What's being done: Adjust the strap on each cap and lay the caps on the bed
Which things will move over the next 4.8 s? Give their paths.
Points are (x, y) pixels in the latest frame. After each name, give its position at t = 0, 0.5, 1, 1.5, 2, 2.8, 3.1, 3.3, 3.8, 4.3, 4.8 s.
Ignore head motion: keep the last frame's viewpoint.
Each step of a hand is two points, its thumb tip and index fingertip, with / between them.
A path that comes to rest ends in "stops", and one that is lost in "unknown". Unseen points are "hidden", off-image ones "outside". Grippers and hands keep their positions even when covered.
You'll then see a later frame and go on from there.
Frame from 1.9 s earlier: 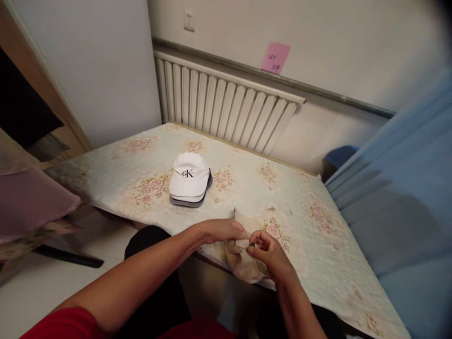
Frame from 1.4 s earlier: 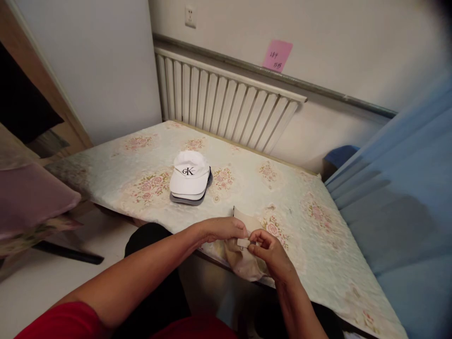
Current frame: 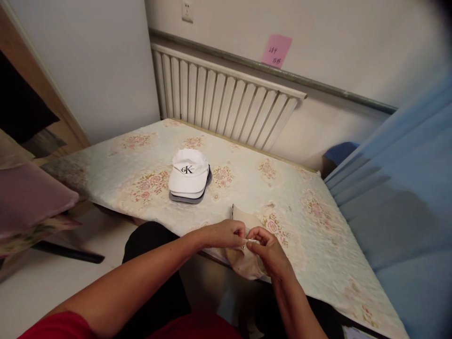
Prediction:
beige baseball cap: (244, 251) (244, 251) (243, 253) (244, 240) (289, 191) (249, 212) (248, 212) (249, 213) (248, 215) stops
left hand: (242, 246)/(242, 241) (243, 244)/(246, 236) (239, 246)/(240, 242) (231, 215)/(230, 212) (227, 234)/(227, 234) (234, 233)/(235, 230) (234, 233)/(232, 233) (233, 233)/(233, 233) stops
right hand: (247, 244)/(250, 240) (248, 246)/(245, 241) (248, 246)/(250, 245) (256, 226)/(260, 226) (325, 176)/(333, 177) (238, 227)/(240, 222) (241, 221)/(238, 221) (240, 223)/(240, 223) (239, 225)/(240, 224) stops

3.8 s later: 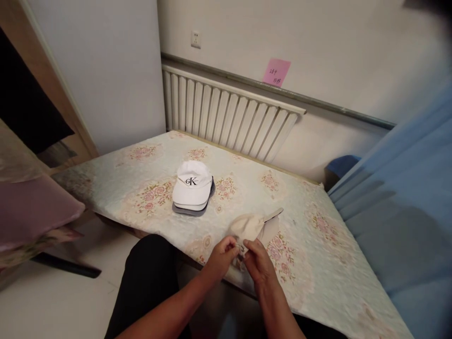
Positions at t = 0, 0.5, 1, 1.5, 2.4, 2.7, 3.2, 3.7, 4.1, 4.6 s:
right hand: (244, 240)/(245, 239) (244, 242)/(244, 238) (244, 244)/(243, 239) (246, 248)/(242, 240) (244, 244)/(244, 241) (243, 246)/(241, 241) (242, 247)/(242, 245) (243, 248)/(242, 246) (240, 249)/(240, 249) (243, 245)/(244, 248)

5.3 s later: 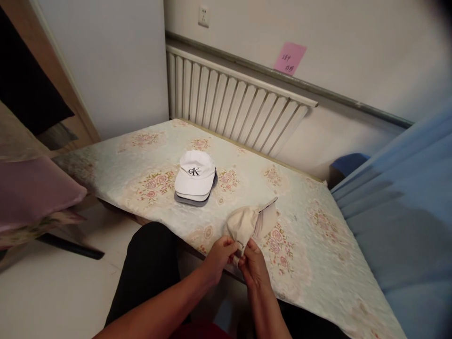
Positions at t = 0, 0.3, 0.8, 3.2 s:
beige baseball cap: (250, 224) (249, 223) (247, 226) (266, 218)
left hand: (241, 244)/(235, 250) (240, 242)/(234, 247) (228, 230)/(223, 237) (240, 221)/(246, 202)
right hand: (239, 243)/(240, 236) (246, 240)/(243, 247) (252, 230)/(250, 231) (266, 250)/(263, 240)

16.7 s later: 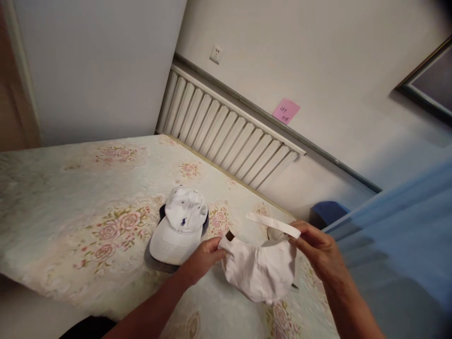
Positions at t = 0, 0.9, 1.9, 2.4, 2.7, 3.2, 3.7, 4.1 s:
white CK baseball cap: (260, 267) (248, 315) (237, 317) (238, 319) (238, 319) (238, 312) (236, 304) (236, 304)
left hand: (229, 253)/(232, 251) (234, 286)/(238, 274) (234, 290)/(238, 285) (233, 286)/(236, 284) (232, 286)/(235, 287) (232, 284)/(236, 279) (230, 267)/(230, 262) (231, 272)/(232, 264)
right hand: (290, 237)/(289, 237) (262, 291)/(260, 291) (241, 280)/(245, 291) (236, 281)/(242, 293) (234, 282)/(241, 294) (246, 270)/(243, 277) (249, 273)/(250, 286) (246, 275)/(250, 291)

